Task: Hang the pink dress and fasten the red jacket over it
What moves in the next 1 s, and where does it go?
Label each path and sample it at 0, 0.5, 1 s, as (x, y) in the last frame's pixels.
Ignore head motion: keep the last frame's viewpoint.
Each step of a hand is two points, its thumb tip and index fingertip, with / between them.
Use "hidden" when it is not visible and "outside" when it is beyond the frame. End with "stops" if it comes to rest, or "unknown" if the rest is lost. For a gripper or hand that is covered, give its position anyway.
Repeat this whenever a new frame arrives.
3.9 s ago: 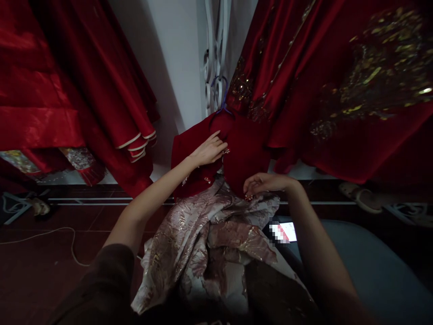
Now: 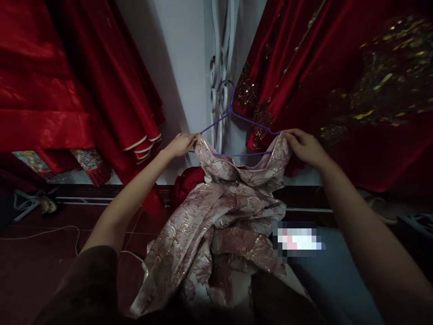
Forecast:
pink brocade dress: (218, 222) (219, 223) (220, 232)
left hand: (197, 140)/(199, 137) (182, 156)/(178, 158) (232, 165)/(228, 164)
right hand: (287, 136)/(279, 134) (294, 149)/(290, 139) (262, 158)/(252, 155)

